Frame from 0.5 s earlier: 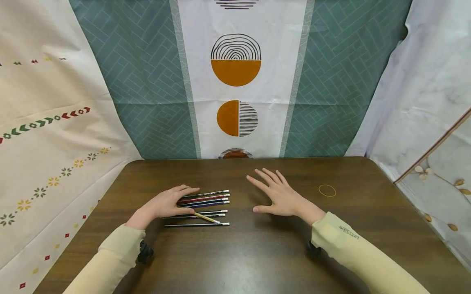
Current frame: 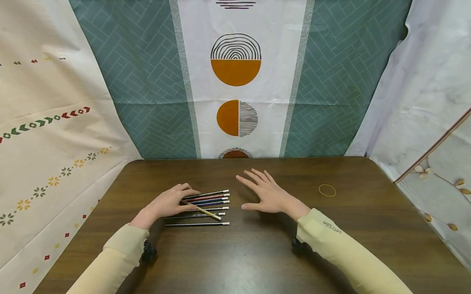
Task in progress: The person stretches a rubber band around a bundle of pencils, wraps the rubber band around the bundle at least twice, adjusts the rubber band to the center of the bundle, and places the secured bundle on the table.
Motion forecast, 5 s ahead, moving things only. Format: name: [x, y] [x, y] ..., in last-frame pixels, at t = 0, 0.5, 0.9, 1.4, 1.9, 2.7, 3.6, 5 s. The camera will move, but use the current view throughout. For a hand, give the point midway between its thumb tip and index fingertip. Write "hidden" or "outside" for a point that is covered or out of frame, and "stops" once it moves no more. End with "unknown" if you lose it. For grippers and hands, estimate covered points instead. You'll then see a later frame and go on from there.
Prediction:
left hand: [196, 202] [195, 202] [194, 203] [191, 210] [192, 210] [190, 208] [190, 204] [193, 207]

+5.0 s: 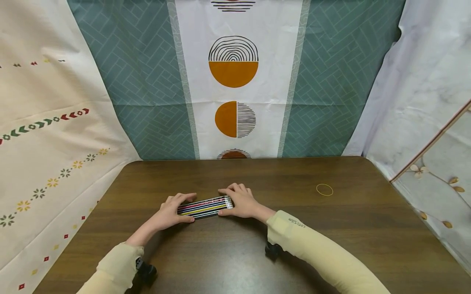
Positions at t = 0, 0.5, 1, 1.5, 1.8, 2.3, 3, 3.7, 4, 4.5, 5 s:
bundle of pencils: [203, 208] [205, 208] [204, 207] [203, 207] [203, 207] [204, 207] [208, 209] [212, 206] [215, 206] [217, 206] [220, 203]
left hand: [192, 207] [194, 209] [194, 209] [195, 210] [195, 212] [196, 213] [198, 220] [213, 216] [218, 215] [222, 215] [227, 209]
right hand: [216, 202] [214, 205] [215, 206] [216, 208] [217, 210] [217, 210] [213, 206] [218, 204] [222, 200] [226, 197] [231, 190]

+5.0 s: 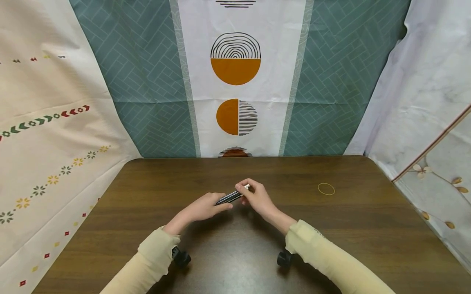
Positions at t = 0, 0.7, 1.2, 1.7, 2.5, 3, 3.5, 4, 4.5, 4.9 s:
bundle of pencils: [222, 202] [226, 205] [230, 202] [230, 202] [232, 203] [233, 204] [234, 204] [236, 205] stops
left hand: [228, 208] [236, 208] [242, 205] [242, 205] [246, 206] [246, 207] [249, 209] [253, 210] [253, 209] [252, 203]
right hand: [233, 189] [238, 186] [245, 176] [246, 182] [246, 189] [245, 191] [246, 194] [247, 194] [250, 194] [253, 191]

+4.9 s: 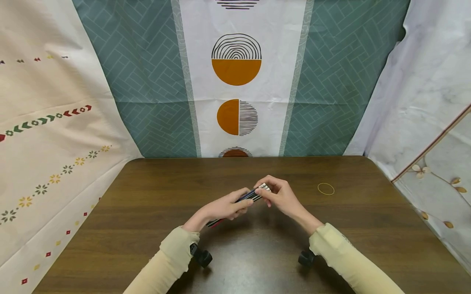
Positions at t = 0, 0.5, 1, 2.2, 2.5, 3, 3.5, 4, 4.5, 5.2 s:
bundle of pencils: [239, 203] [240, 203] [242, 202] [241, 202] [239, 200] [237, 199] [235, 197] [235, 193] stops
yellow rubber band: [326, 189] [326, 189] [326, 189] [326, 189] [326, 189] [326, 189] [322, 188] [322, 186] [314, 187] [306, 188]
left hand: [252, 203] [252, 204] [255, 196] [255, 200] [252, 198] [250, 197] [248, 196] [248, 192] stops
right hand: [253, 191] [256, 191] [259, 188] [262, 182] [286, 178] [321, 180] [322, 192] [325, 192] [317, 190] [304, 190]

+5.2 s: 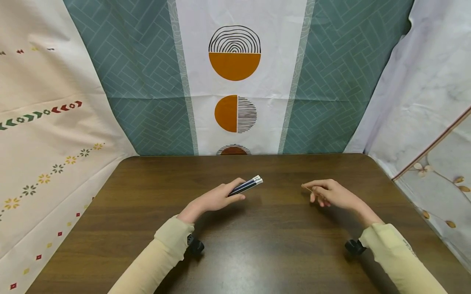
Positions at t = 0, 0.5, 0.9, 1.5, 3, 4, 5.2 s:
bundle of pencils: [231, 193] [232, 193] [235, 195] [240, 196] [237, 182] [239, 185] [248, 205]
yellow rubber band: [308, 189] [291, 181] [277, 184] [257, 189] [252, 184] [260, 172] [267, 196]
left hand: [245, 192] [246, 192] [249, 194] [253, 199] [247, 177] [250, 179] [261, 209]
right hand: [305, 189] [286, 182] [268, 185] [252, 191] [251, 206] [257, 167] [256, 174]

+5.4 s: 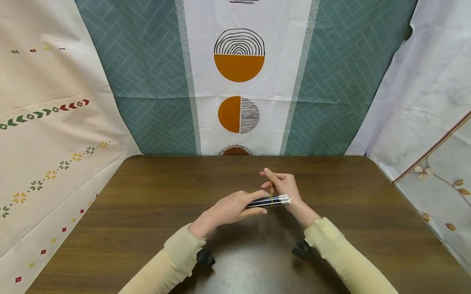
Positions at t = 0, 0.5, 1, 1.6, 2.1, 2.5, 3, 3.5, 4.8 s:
bundle of pencils: [252, 204] [246, 188] [245, 190] [242, 192] [240, 194] [239, 195] [239, 195] [239, 196] [248, 198]
yellow rubber band: [272, 194] [263, 174] [266, 180] [264, 186] [263, 188] [257, 192] [258, 194] [259, 194] [265, 199]
left hand: [267, 206] [257, 187] [256, 190] [255, 195] [255, 198] [253, 199] [250, 202] [249, 205] [241, 203]
right hand: [260, 173] [269, 168] [263, 174] [260, 184] [257, 188] [256, 190] [257, 190] [260, 194] [270, 200]

